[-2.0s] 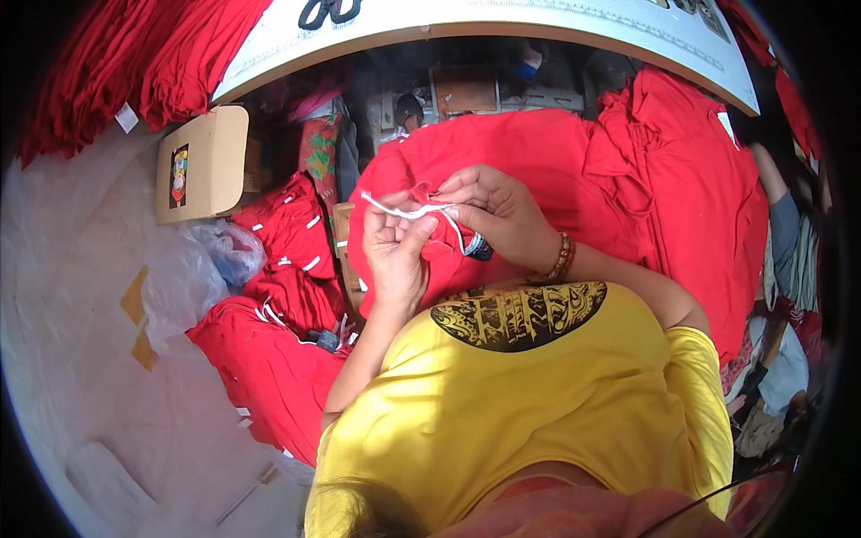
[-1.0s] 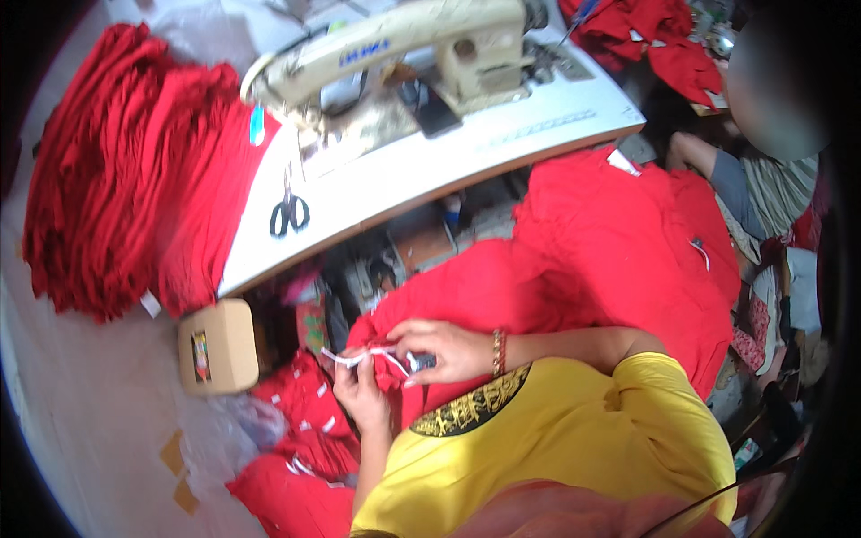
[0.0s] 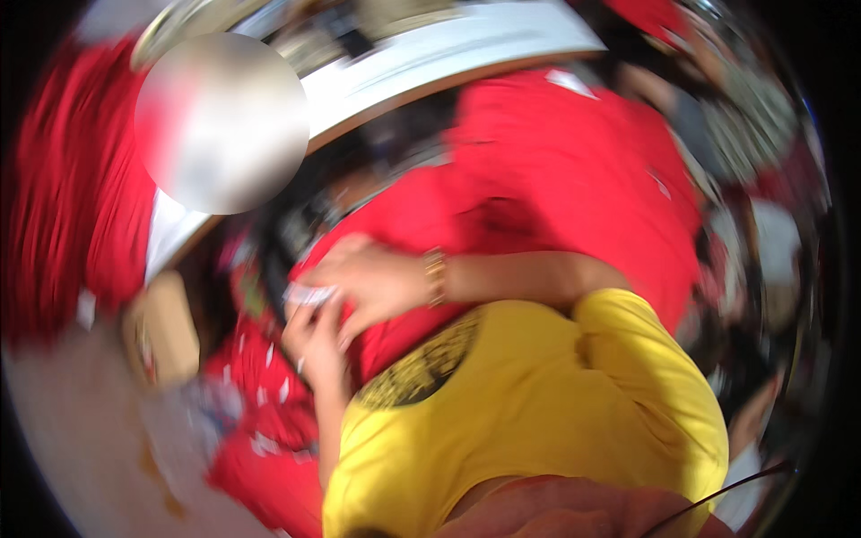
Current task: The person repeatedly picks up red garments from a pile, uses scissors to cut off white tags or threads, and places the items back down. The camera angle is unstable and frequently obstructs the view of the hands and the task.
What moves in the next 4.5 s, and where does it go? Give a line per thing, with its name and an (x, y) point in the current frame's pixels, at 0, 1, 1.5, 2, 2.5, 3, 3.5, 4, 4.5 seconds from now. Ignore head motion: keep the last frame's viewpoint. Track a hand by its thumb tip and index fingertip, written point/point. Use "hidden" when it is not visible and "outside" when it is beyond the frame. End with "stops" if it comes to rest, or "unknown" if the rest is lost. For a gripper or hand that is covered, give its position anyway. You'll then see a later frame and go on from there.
black-handled scissors: (199, 169) (199, 169) (199, 169) (199, 169) (199, 169) (199, 169) (209, 165) (274, 305) (347, 298)
red T-shirt with white neck tape: (370, 276) (466, 239) (423, 261) (365, 304) (369, 290) (350, 293) (338, 284) (346, 288) (344, 289)
left hand: (335, 295)/(332, 288) (346, 262)/(344, 259) (330, 252)/(346, 245) (360, 256)/(362, 243) (362, 242)/(366, 239) (357, 242)/(359, 240) (211, 170)/(200, 173) (277, 319)/(275, 308) (340, 333)/(333, 305)
right hand: (347, 347)/(303, 293) (360, 274)/(356, 264) (368, 257)/(369, 261) (390, 249)/(381, 252) (376, 237)/(375, 248) (369, 247)/(368, 249) (381, 226)/(373, 229) (379, 235)/(369, 240) (377, 247)/(372, 253)

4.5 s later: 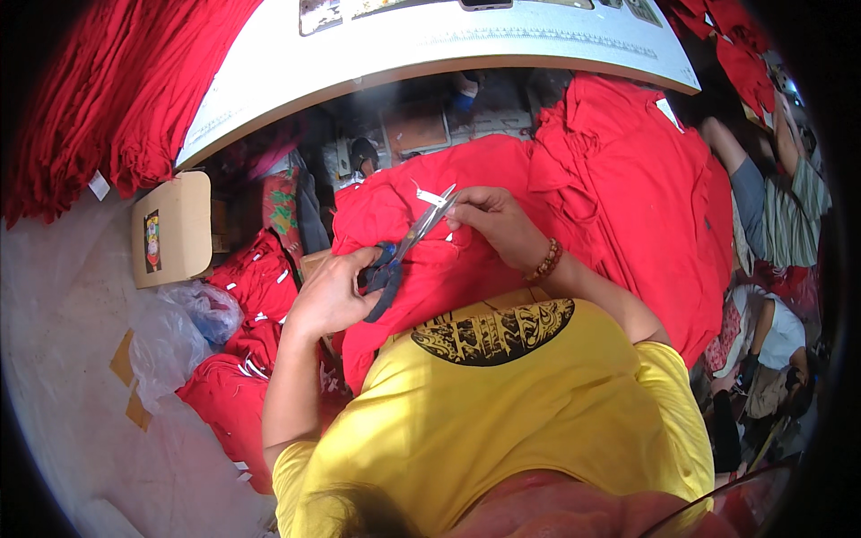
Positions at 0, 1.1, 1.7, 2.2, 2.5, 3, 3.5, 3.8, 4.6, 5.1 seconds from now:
black-handled scissors: (400, 254) (279, 56) stops
red T-shirt with white neck tape: (417, 249) (436, 245) (292, 214) (477, 270) (503, 261) (429, 224) (441, 189) stops
red T-shirt with white neck tape: (231, 410) (231, 410) (231, 410) (231, 410) (231, 410) (231, 410) (277, 418) (271, 416) (376, 214) (398, 243)
left hand: (380, 289)/(380, 257) (431, 199)/(402, 165) (63, 223)/(46, 183) (130, 359)/(99, 290) (339, 314)/(299, 299) (396, 313)/(379, 285) (259, 360)/(251, 349) (256, 378)/(246, 384) (180, 319)/(173, 293) (333, 334)/(328, 315)
right hand: (451, 211)/(443, 215) (459, 186)/(450, 169) (422, 56)/(383, 18) unknown

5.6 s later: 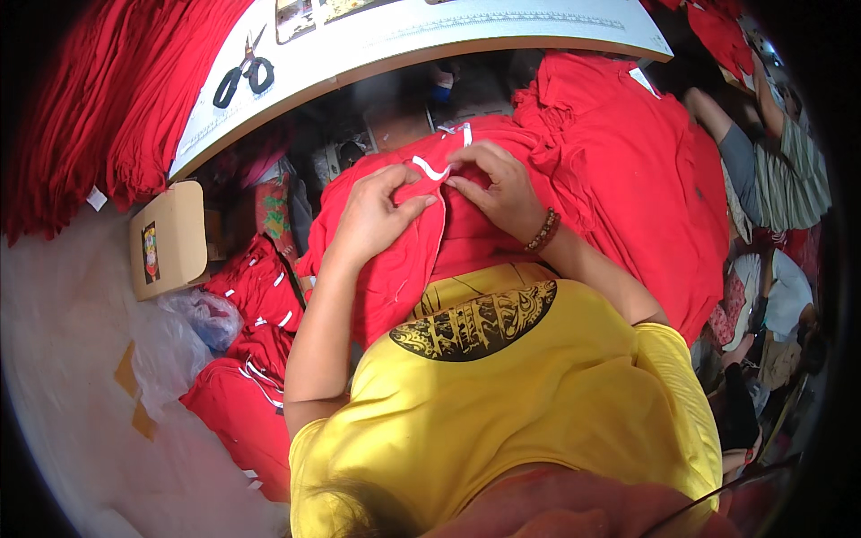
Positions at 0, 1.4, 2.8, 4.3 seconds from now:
red T-shirt with white neck tape: (383, 249) (364, 204) (307, 219) (335, 260)
left hand: (431, 203)/(416, 184) (402, 215)/(401, 209) (386, 244)/(374, 230) (413, 202)/(408, 196)
right hand: (459, 182)/(453, 163) (472, 163)/(475, 162) (396, 239)/(382, 222) (413, 242)/(378, 164)

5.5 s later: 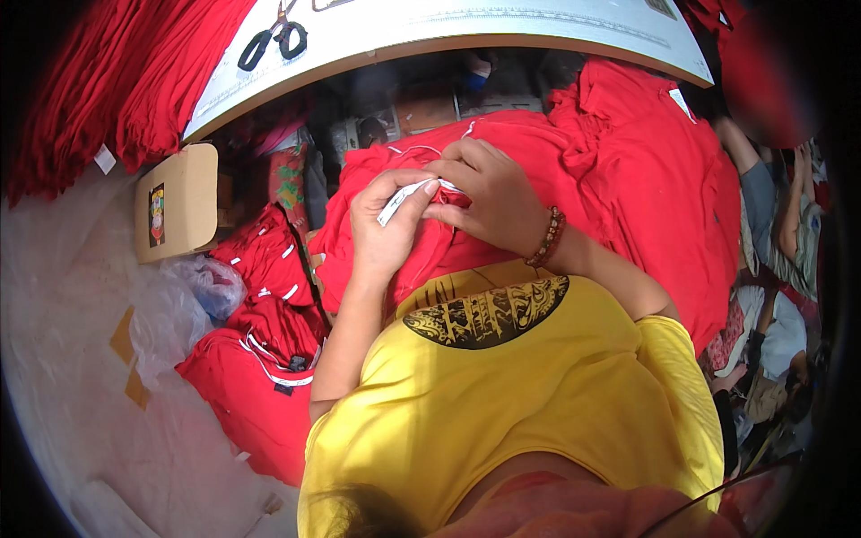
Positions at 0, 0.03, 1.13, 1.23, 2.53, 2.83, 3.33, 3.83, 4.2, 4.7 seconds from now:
black-handled scissors: (276, 36) (276, 36) (276, 36) (276, 36) (275, 80) (351, 236) (390, 232) (299, 146) (285, 44) (291, 37)
left hand: (429, 187)/(428, 179) (430, 188)/(429, 180) (441, 186)/(435, 155) (431, 171)/(430, 154) (258, 111)/(260, 108) (335, 273)/(335, 244) (373, 270)/(373, 230) (307, 165)/(307, 161) (291, 46)/(268, 47) (429, 208)/(421, 185)
right hand: (438, 198)/(438, 176) (437, 196)/(437, 175) (446, 175)/(441, 177) (447, 177)/(443, 178) (453, 157)/(445, 159) (442, 163)/(434, 167) (434, 186)/(434, 192) (452, 143)/(440, 151) (452, 159)/(438, 156) (460, 188)/(452, 178)

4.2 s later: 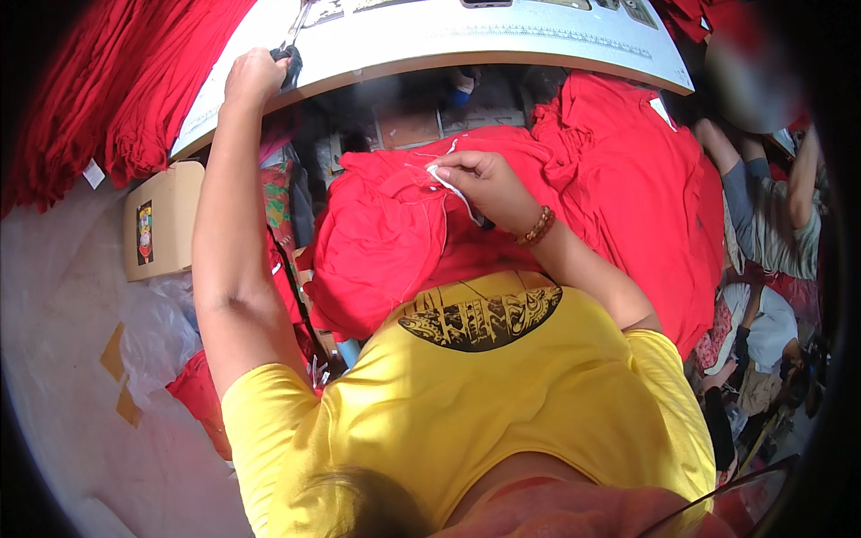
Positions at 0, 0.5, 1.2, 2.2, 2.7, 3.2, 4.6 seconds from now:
black-handled scissors: (288, 56) (297, 50) (297, 50) (305, 48) (295, 53) (279, 60) (403, 233)
red T-shirt with white neck tape: (379, 242) (392, 248) (386, 241) (387, 231) (387, 234) (383, 237) (384, 218)
left hand: (293, 59)/(271, 59) (422, 219)/(415, 197) (432, 184)/(428, 178) (302, 46)/(272, 37) (284, 63)/(264, 54) (282, 69)/(269, 45) (382, 275)/(376, 238)
right hand: (445, 171)/(432, 169) (452, 199)/(445, 190) (450, 190)/(441, 175) (453, 174)/(442, 173) (456, 174)/(445, 174) (457, 175)/(446, 175) (442, 194)/(434, 195)

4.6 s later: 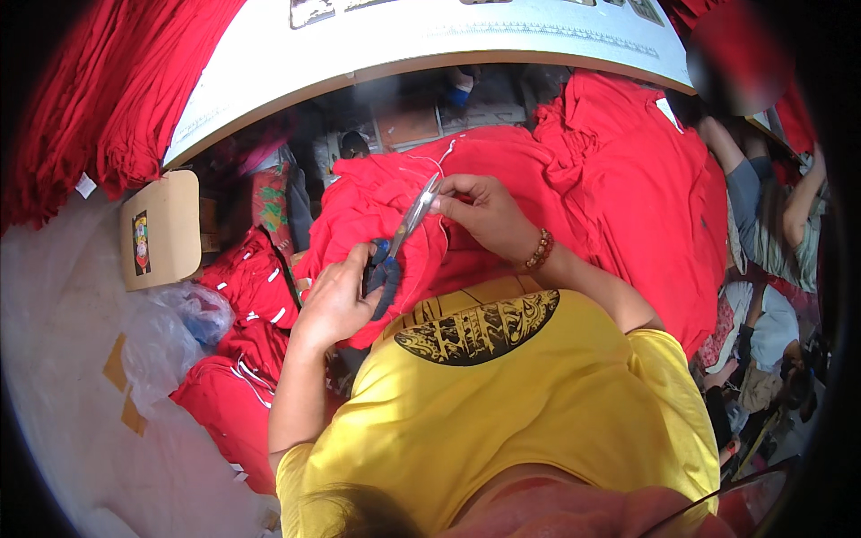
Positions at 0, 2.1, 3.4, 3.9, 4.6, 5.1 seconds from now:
black-handled scissors: (397, 245) (271, 39) stops
red T-shirt with white neck tape: (377, 231) (386, 363) (398, 212) (389, 208) (412, 217) (424, 211)
left hand: (378, 289)/(370, 251) (155, 397)/(131, 337) (408, 293)/(389, 270) (403, 278)/(399, 269) (377, 295)/(344, 275) (394, 311)/(379, 305)

